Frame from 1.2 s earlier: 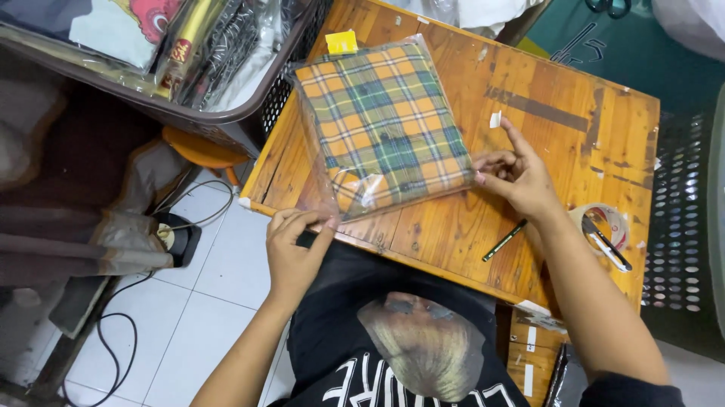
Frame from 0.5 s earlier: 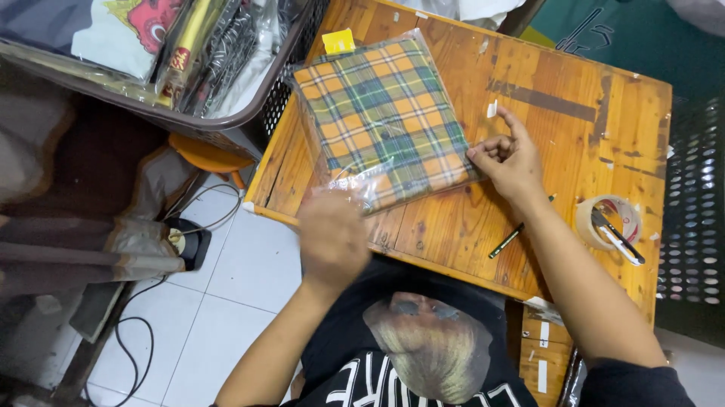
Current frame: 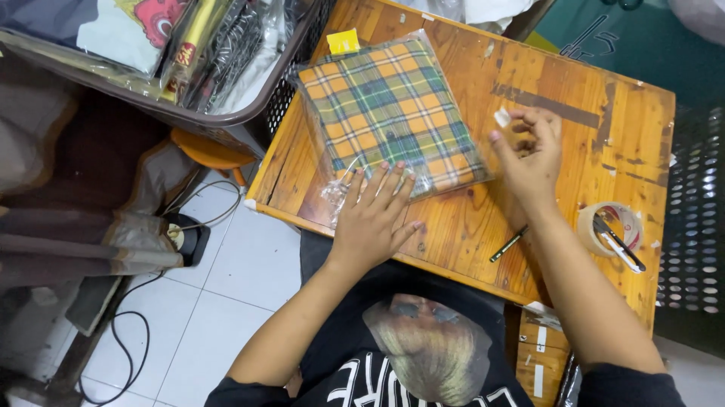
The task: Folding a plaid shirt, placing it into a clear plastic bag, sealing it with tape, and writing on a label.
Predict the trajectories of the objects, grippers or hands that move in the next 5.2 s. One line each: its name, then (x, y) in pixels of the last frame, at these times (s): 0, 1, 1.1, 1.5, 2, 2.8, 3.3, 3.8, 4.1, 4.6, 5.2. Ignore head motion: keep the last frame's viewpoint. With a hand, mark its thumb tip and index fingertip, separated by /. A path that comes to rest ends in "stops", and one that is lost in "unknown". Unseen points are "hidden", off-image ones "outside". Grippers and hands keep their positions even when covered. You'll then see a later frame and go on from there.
plaid shirt in clear plastic bag: (390, 122) (374, 118) (372, 118) (373, 111) (371, 111) (380, 100) (387, 103) (388, 104) (387, 108) (405, 172) (429, 151)
small white piece of tape: (502, 118) (416, 163) (416, 163) (412, 165) (414, 162) (414, 166) (414, 166) (414, 166) (418, 161) hidden hidden
left hand: (425, 221)/(414, 178) (417, 217)/(407, 175) (416, 216)/(406, 174) (413, 211)/(404, 171) (408, 209)/(397, 165) (412, 204)/(397, 157) (435, 185)/(416, 134) (337, 168)/(319, 156) (351, 177)/(348, 173) (347, 204)/(337, 186) (343, 150)/(314, 130)
right hand: (490, 134)/(505, 117) (407, 156)/(409, 151) (408, 157)/(411, 153) (407, 159)/(400, 148) (411, 152)/(404, 139) (441, 191)/(438, 155) (437, 196)/(434, 133) (431, 192)/(435, 141) (399, 203)/(413, 155) (468, 214)/(476, 180) (544, 109)/(563, 89)

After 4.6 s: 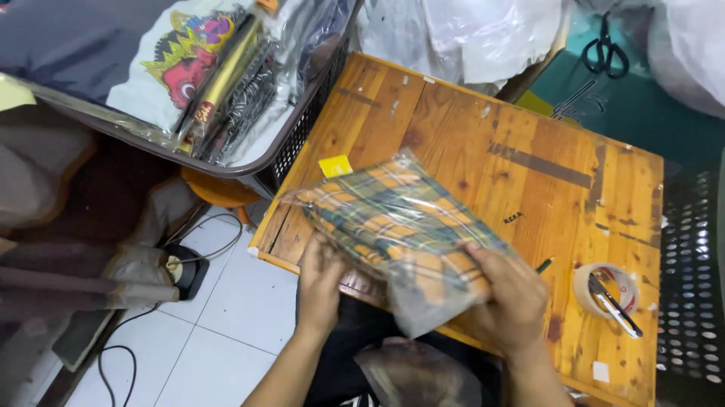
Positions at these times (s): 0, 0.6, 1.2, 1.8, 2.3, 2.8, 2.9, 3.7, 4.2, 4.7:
plaid shirt in clear plastic bag: (402, 232) (425, 209) (425, 199) (372, 74) (223, 6) (244, 29) (266, 48) (282, 71) stops
left hand: (346, 258)/(337, 240) (345, 206)/(318, 184) (337, 191)/(321, 179) (282, 121)/(257, 90) (190, 81)/(159, 74) (201, 98)/(170, 83) (222, 123)/(210, 103) (262, 134)/(232, 118) (377, 237)/(365, 212) (477, 362)/(425, 353)
right hand: (461, 281)/(469, 248) (535, 178)/(552, 158) (483, 168)/(489, 186) (445, 71)/(453, 61) outside outside (312, 16)/outside (347, 58)/(350, 20) (518, 231)/(532, 207) (502, 321)/(523, 304)

